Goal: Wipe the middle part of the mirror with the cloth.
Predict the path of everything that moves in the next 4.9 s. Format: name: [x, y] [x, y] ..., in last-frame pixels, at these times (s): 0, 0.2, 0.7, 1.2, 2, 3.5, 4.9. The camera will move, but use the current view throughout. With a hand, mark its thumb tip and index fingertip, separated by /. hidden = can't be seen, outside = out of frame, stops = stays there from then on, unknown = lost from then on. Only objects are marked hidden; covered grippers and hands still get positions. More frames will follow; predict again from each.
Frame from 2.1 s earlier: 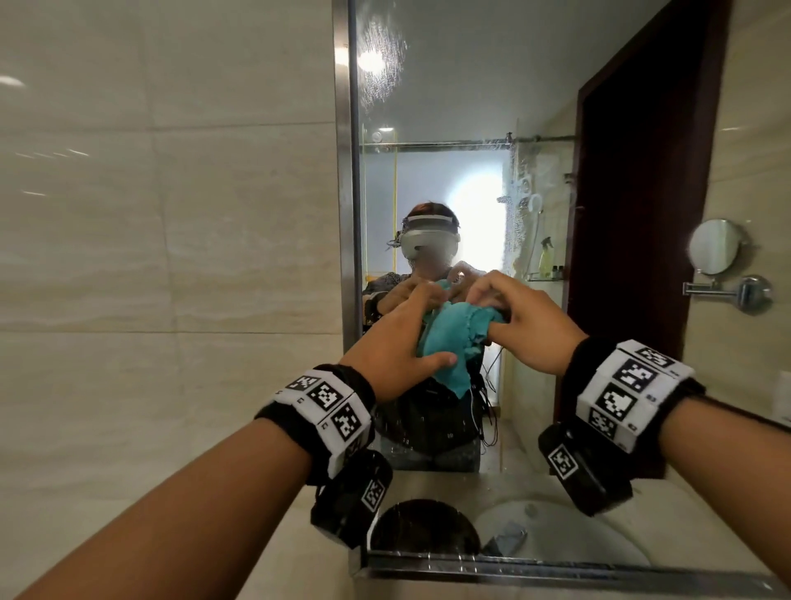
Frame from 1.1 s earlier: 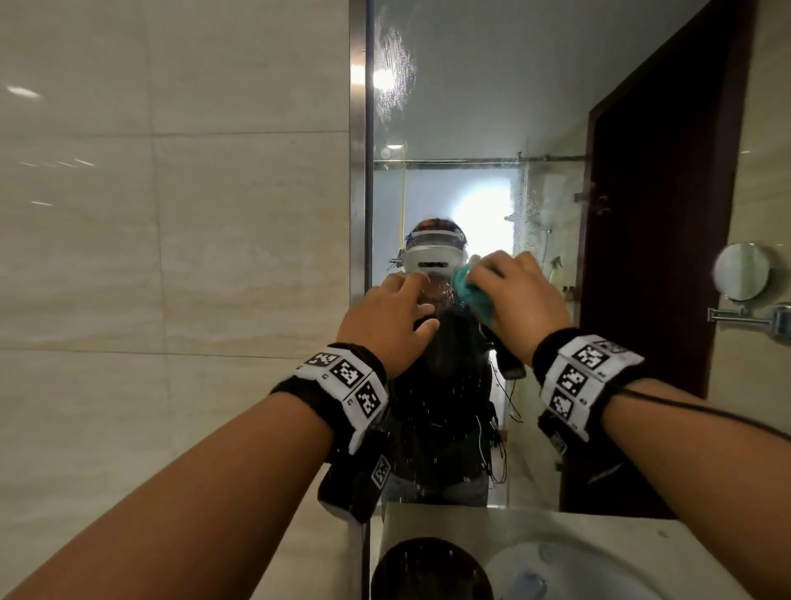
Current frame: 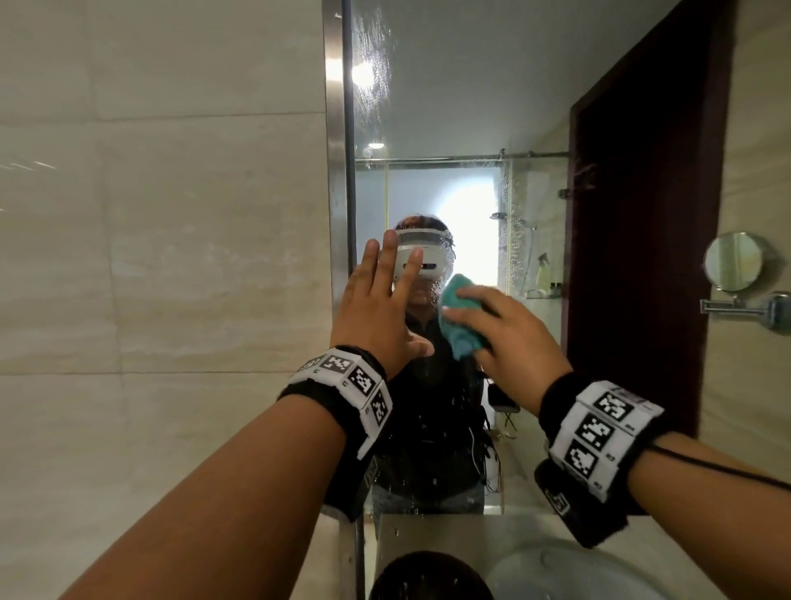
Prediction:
teal cleaning cloth: [461, 317] [469, 289] [466, 282] [446, 327] [472, 274] [503, 275] [450, 392]
left hand: [437, 343]/[414, 243] [437, 343]/[415, 241] [437, 345]/[415, 242] [435, 343]/[414, 242] [435, 345]/[414, 242] [438, 348]/[414, 242] [415, 427]/[404, 315]
right hand: [472, 348]/[450, 314] [481, 319]/[457, 285] [474, 311]/[449, 273] [456, 366]/[431, 344] [481, 287]/[464, 260] [508, 305]/[492, 268] [468, 430]/[427, 404]

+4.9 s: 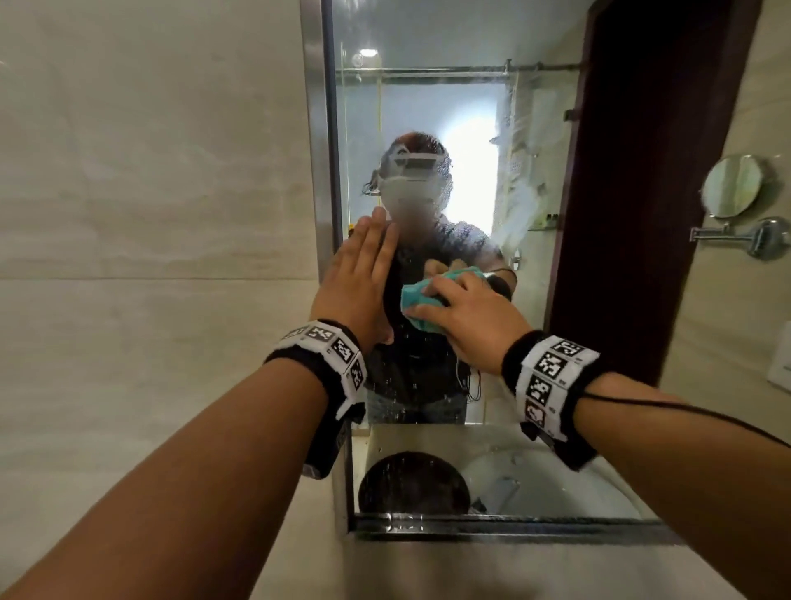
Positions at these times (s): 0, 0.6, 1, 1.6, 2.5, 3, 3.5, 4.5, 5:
teal cleaning cloth: [433, 301] [446, 212] [469, 205] [437, 308] [443, 320] [448, 281] [472, 244] [463, 304] [452, 357]
left hand: [398, 332]/[389, 223] [398, 333]/[390, 224] [396, 334]/[389, 223] [398, 332]/[389, 222] [398, 331]/[390, 222] [398, 332]/[389, 223] [401, 341]/[389, 226] [427, 394]/[419, 294] [411, 386]/[415, 298]
right hand: [448, 335]/[410, 311] [454, 238]/[434, 198] [478, 235]/[455, 196] [456, 355]/[418, 331] [467, 353]/[425, 336] [462, 313]/[440, 277] [485, 269]/[467, 233] [473, 339]/[453, 305] [458, 394]/[437, 360]

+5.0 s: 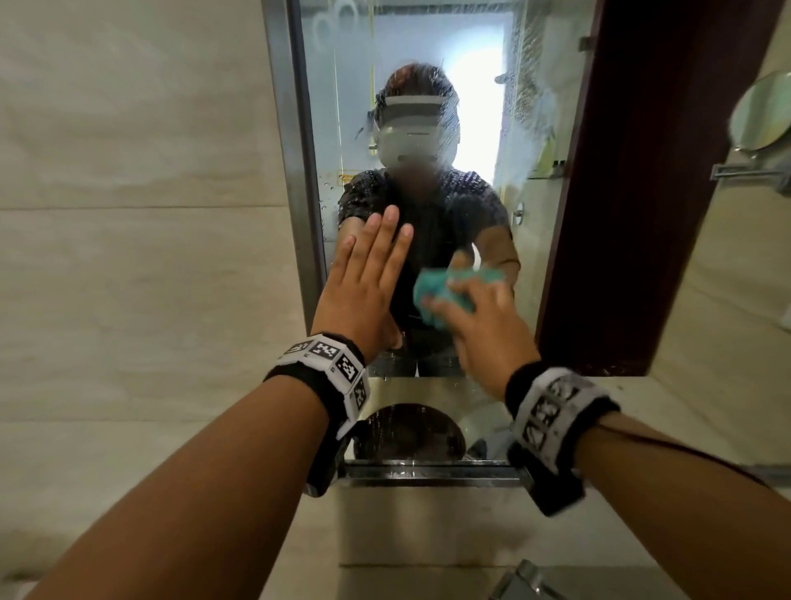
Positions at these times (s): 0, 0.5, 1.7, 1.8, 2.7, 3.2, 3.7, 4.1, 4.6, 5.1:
teal cleaning cloth: [445, 294] [438, 366] [480, 153] [473, 133] [458, 306] [432, 330] [412, 299] [387, 172] [350, 148] [358, 187]
left hand: [399, 327]/[401, 225] [401, 332]/[401, 224] [389, 294]/[373, 171] [389, 295]/[374, 171] [463, 309]/[451, 239] [409, 288]/[424, 270] [421, 304]/[423, 253] [382, 188]/[402, 126] [377, 190]/[384, 120] [373, 246]/[390, 195]
right hand: [451, 334]/[428, 298] [440, 401]/[427, 365] [482, 163]/[485, 104] [471, 164]/[468, 105] [474, 282]/[487, 237] [474, 285]/[467, 310] [427, 298]/[428, 235] [493, 206]/[499, 122] [456, 232]/[475, 134] [454, 232]/[475, 135]

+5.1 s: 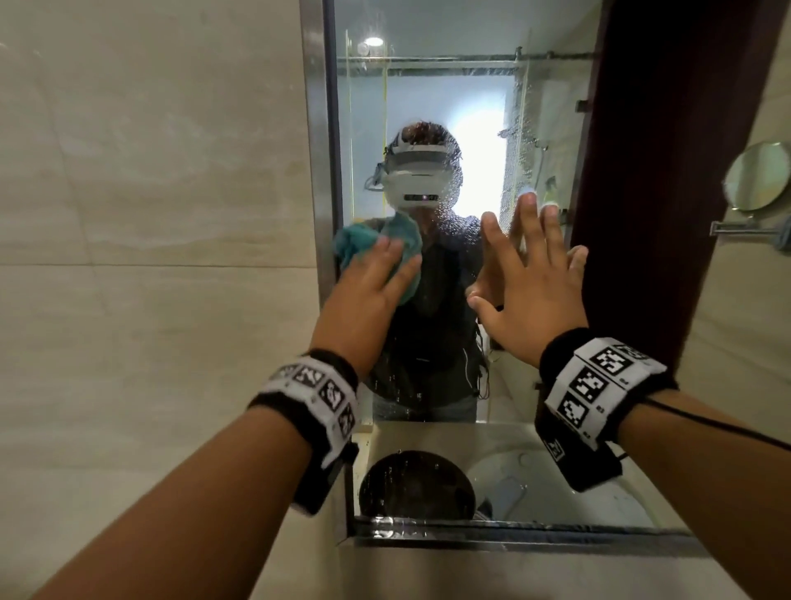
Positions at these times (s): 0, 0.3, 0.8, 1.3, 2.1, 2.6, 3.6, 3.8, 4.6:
teal cleaning cloth: [381, 251] [367, 199] [370, 245] [373, 285] [402, 359] [412, 388] [396, 368] [390, 371] [385, 390]
left hand: [394, 305]/[410, 259] [376, 238]/[401, 172] [371, 284]/[402, 226] [370, 321]/[403, 271] [385, 429]/[423, 394] [404, 436]/[444, 404] [383, 414]/[411, 390] [361, 430]/[409, 396] [370, 438]/[417, 397]
right hand: [471, 295]/[491, 210] [472, 294]/[491, 211] [445, 359]/[452, 270] [448, 365]/[453, 275] [451, 361]/[457, 276] [473, 373]/[476, 296] [447, 405]/[461, 313] [443, 408]/[459, 314] [442, 409]/[459, 315]

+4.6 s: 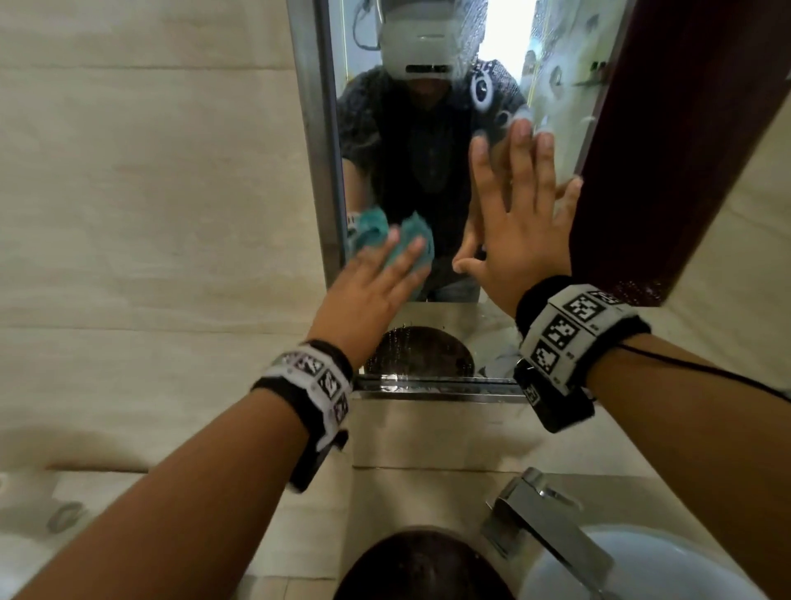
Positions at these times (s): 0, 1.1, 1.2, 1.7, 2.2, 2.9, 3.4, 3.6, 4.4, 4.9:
teal cleaning cloth: [391, 244] [421, 308] [420, 313] [425, 308] [379, 324] [379, 333] [376, 350] [376, 354] [416, 323] [410, 297]
left hand: [374, 296]/[427, 250] [415, 354]/[445, 336] [408, 368]/[444, 349] [424, 355]/[452, 322] [369, 379]/[395, 348] [370, 385]/[396, 360] [371, 394]/[393, 372] [373, 394]/[393, 372] [424, 372]/[433, 349] [411, 341]/[434, 317]
right hand: [455, 264]/[485, 143] [462, 305]/[488, 224] [465, 308]/[488, 224] [469, 308]/[484, 224] [458, 335]/[470, 261] [457, 333]/[471, 260] [479, 324]/[471, 269] [486, 318]/[472, 270] stops

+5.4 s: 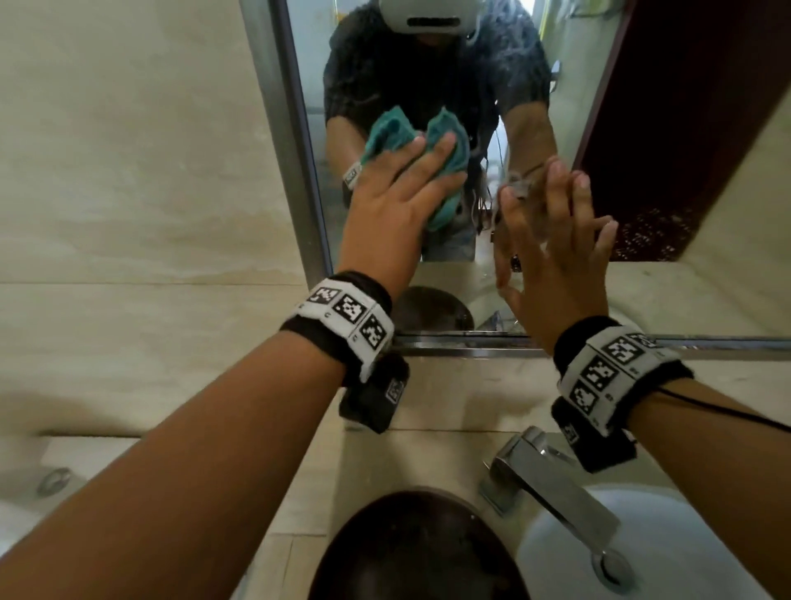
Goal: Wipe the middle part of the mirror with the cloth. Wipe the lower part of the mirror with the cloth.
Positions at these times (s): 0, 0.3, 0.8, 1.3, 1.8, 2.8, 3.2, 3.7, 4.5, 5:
teal cleaning cloth: [418, 158] [426, 304] [452, 286] [378, 302] [462, 294] [457, 271] [403, 309] [435, 163] [411, 317] [481, 402]
left hand: [427, 213]/[448, 170] [408, 367]/[442, 347] [439, 344]/[478, 323] [350, 357]/[394, 331] [452, 361]/[490, 344] [453, 314]/[489, 289] [391, 353]/[421, 330] [452, 205]/[473, 173] [397, 347]/[425, 310] [487, 379]/[486, 343]
right hand: [510, 269]/[518, 187] [506, 280]/[515, 192] [507, 269]/[515, 191] [512, 274]/[516, 192] [505, 273]/[517, 192] [517, 271]/[542, 190] [516, 278]/[543, 193] [519, 274]/[543, 192] [545, 300]/[535, 226] [502, 387]/[483, 336]

